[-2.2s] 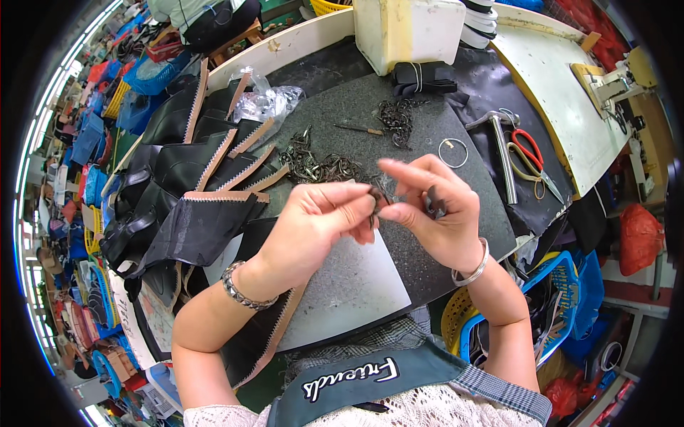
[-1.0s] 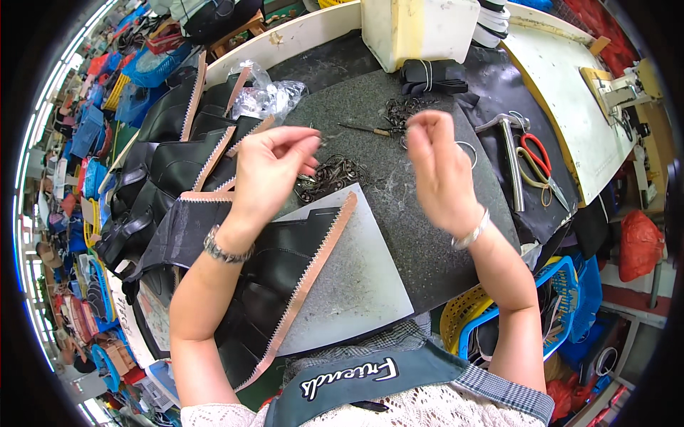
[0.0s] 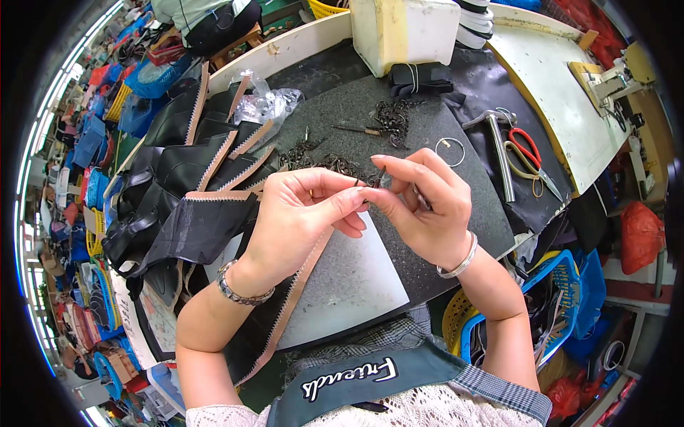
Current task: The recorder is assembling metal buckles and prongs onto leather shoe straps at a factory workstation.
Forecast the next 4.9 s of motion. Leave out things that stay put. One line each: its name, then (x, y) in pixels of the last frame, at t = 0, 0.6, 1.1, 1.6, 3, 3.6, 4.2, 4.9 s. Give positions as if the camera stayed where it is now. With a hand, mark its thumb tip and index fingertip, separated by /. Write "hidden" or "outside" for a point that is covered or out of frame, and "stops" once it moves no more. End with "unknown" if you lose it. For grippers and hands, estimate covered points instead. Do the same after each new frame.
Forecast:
small grey thread snips: (406, 190) (416, 201) (420, 203) (434, 151) (394, 189) (417, 208) (413, 231) (380, 145)
dark metal buckle: (363, 189) (363, 172) (370, 206) (385, 152) hidden hidden hidden hidden
dark metal buckle: hidden hidden hidden hidden (362, 184) (370, 181) (370, 221) hidden
left hand: (357, 191)/(363, 189) (359, 174)/(364, 144) (360, 207)/(368, 199) (345, 176)/(350, 164) (348, 195)/(356, 177) (365, 189)/(370, 175) (367, 222)/(368, 215) (328, 169)/(326, 153)
right hand: (371, 194)/(380, 161) (372, 188)/(378, 171) (376, 218)/(369, 181) (397, 150)/(397, 144) (385, 185)/(376, 163) (381, 182)/(384, 171) (374, 233)/(369, 198) (373, 143)/(367, 125)

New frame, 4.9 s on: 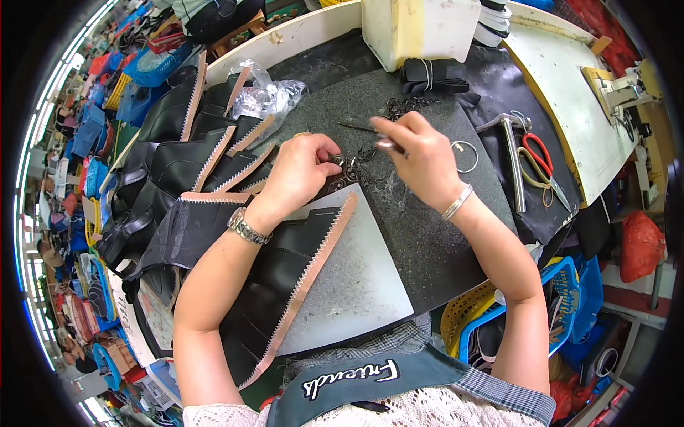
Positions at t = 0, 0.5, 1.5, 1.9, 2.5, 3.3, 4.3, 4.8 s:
small grey thread snips: (391, 145) (405, 171) (412, 213) (404, 217) (421, 234) (432, 227) (454, 130) (396, 184)
dark metal buckle: (338, 160) (345, 160) (370, 189) (370, 196) (383, 185) (378, 228) hidden hidden
dark metal buckle: hidden hidden hidden hidden hidden hidden (344, 151) (372, 182)
left hand: (333, 167)/(332, 150) (337, 157)/(336, 150) (367, 196)/(368, 188) (367, 199)/(368, 191) (377, 197)/(387, 179) (375, 225)/(372, 221) (342, 153)/(340, 146) (358, 176)/(367, 170)
right hand: (384, 143)/(378, 124) (387, 174)/(395, 159) (382, 198)/(388, 170) (399, 207)/(395, 164) (399, 185)/(402, 170) (391, 232)/(380, 205) (426, 114)/(423, 108) (388, 188)/(404, 172)

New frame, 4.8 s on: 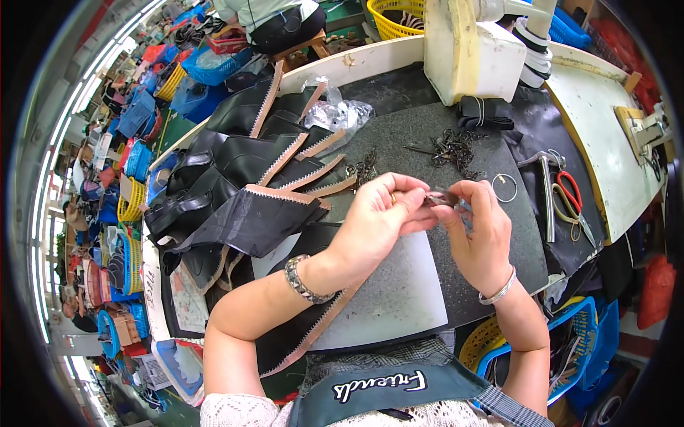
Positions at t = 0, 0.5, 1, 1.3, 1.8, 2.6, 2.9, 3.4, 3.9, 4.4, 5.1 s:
small grey thread snips: (449, 201) (448, 209) (454, 220) (482, 223) (485, 232) (464, 264) (490, 208) (500, 170) (457, 203) (461, 202) (482, 239)
dark metal buckle: (430, 197) (427, 195) (427, 202) (427, 210) (443, 212) (436, 248) (453, 201) hidden hidden hidden hidden
dark metal buckle: hidden hidden hidden hidden hidden hidden hidden (433, 182) (434, 195) (436, 203) (442, 213)
left hand: (420, 190)/(426, 187) (414, 197)/(421, 189) (413, 204)/(419, 196) (419, 212)/(426, 206) (432, 218)/(439, 206) (436, 247)/(435, 245) (438, 208)/(443, 197) (429, 178)/(429, 174) (423, 193)/(427, 186) (424, 198)/(432, 193) (435, 212)/(435, 206)
right hand: (442, 203)/(456, 191) (452, 225)/(460, 196) (448, 221)/(455, 193) (439, 222)/(456, 184) (446, 212)/(455, 204) (439, 255)/(439, 227) (465, 196)/(463, 189) (474, 157)/(484, 140) (453, 213)/(468, 196) (460, 208)/(458, 198) (444, 218)/(453, 204)

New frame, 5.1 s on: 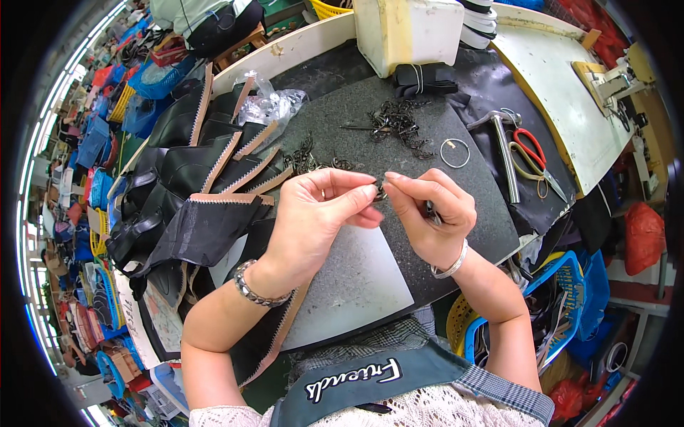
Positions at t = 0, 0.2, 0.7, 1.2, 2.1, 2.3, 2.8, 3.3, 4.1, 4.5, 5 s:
small grey thread snips: (431, 211) (429, 207) (426, 208) (427, 210) (390, 172) (404, 179) (388, 180) (386, 180) (423, 210) (424, 211) (424, 228)
dark metal buckle: (381, 190) (377, 168) (376, 207) (385, 210) hidden hidden hidden hidden hidden hidden hidden
dark metal buckle: hidden hidden hidden hidden (341, 170) (360, 192) (361, 179) (360, 179) (372, 197) (366, 173) (382, 239)
left hand: (372, 191)/(373, 183) (363, 186)/(372, 170) (359, 200)/(373, 193) (381, 206)/(384, 196) (343, 172)/(329, 172) (361, 197)/(357, 185) (350, 186)/(360, 170) (352, 187)/(358, 172) (357, 201)/(369, 192) (361, 184)/(373, 163) (383, 228)/(384, 228)
right hand: (385, 195)/(390, 178) (389, 187)/(400, 169) (379, 219)/(382, 174) (388, 201)/(391, 195) (363, 175)/(365, 158) (368, 185)/(370, 178) (390, 193)/(397, 172) (388, 193)/(396, 171) (375, 200)/(381, 169) (385, 190)/(397, 169) (381, 236)/(377, 213)

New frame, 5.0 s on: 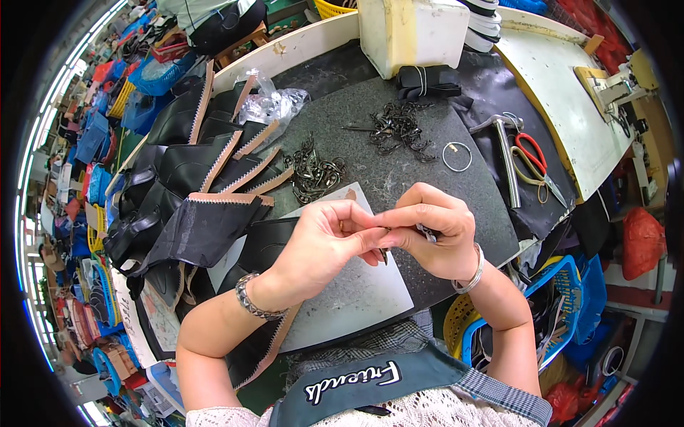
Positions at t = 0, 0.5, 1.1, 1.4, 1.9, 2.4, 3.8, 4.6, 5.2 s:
small grey thread snips: (426, 233) (435, 125) (403, 183) (392, 191) (415, 194) (425, 227) (430, 124) (383, 179) (404, 202)
dark metal buckle: (384, 243) (401, 130) hidden hidden hidden hidden hidden hidden hidden
dark metal buckle: hidden hidden (356, 180) (365, 188) (373, 196) (373, 208) (400, 121) hidden hidden
dark metal buckle: hidden hidden hidden hidden hidden hidden hidden (359, 177) (370, 197)
left hand: (385, 232)/(386, 232) (326, 172)/(331, 154) (354, 190)/(357, 173) (359, 198)/(362, 181) (354, 202)/(366, 190) (365, 212)/(375, 199) (337, 165)/(339, 144) (353, 183)/(352, 176) (362, 199)/(365, 191)
right hand: (383, 240)/(380, 218) (403, 129)/(408, 119) (385, 187)/(395, 174) (389, 204)/(404, 186) (402, 197)/(394, 178) (380, 208)/(381, 189) (405, 121)/(410, 116) (389, 191)/(392, 166) (379, 196)/(389, 168)

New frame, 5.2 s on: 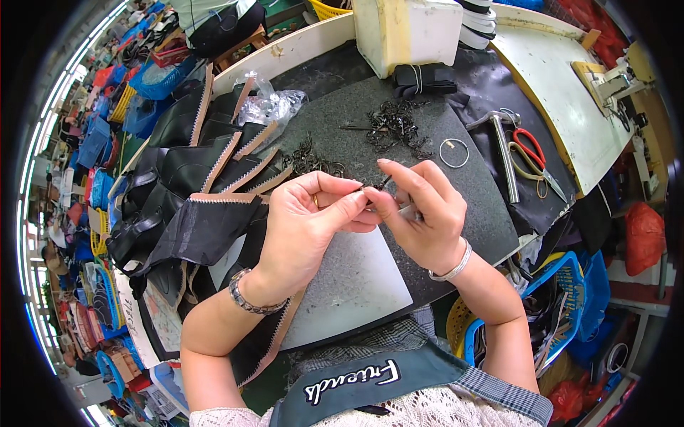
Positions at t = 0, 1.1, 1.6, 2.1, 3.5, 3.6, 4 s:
small grey thread snips: (400, 196) (425, 229) (427, 136) (435, 128) (400, 211) (426, 195) (389, 189)
dark metal buckle: (366, 192) (379, 227) (390, 130) hidden hidden hidden hidden
left hand: (358, 194)/(361, 187) (374, 219)/(383, 220) (338, 162)/(349, 148) (328, 169)/(333, 158) (347, 196)/(360, 189) (346, 189)/(359, 182) (358, 193)/(367, 180)
right hand: (375, 191)/(383, 163) (383, 234)/(374, 205) (400, 132)/(401, 128) (410, 121)/(411, 117) (387, 212)/(376, 187) (396, 199)/(412, 162) (392, 202)/(398, 175)

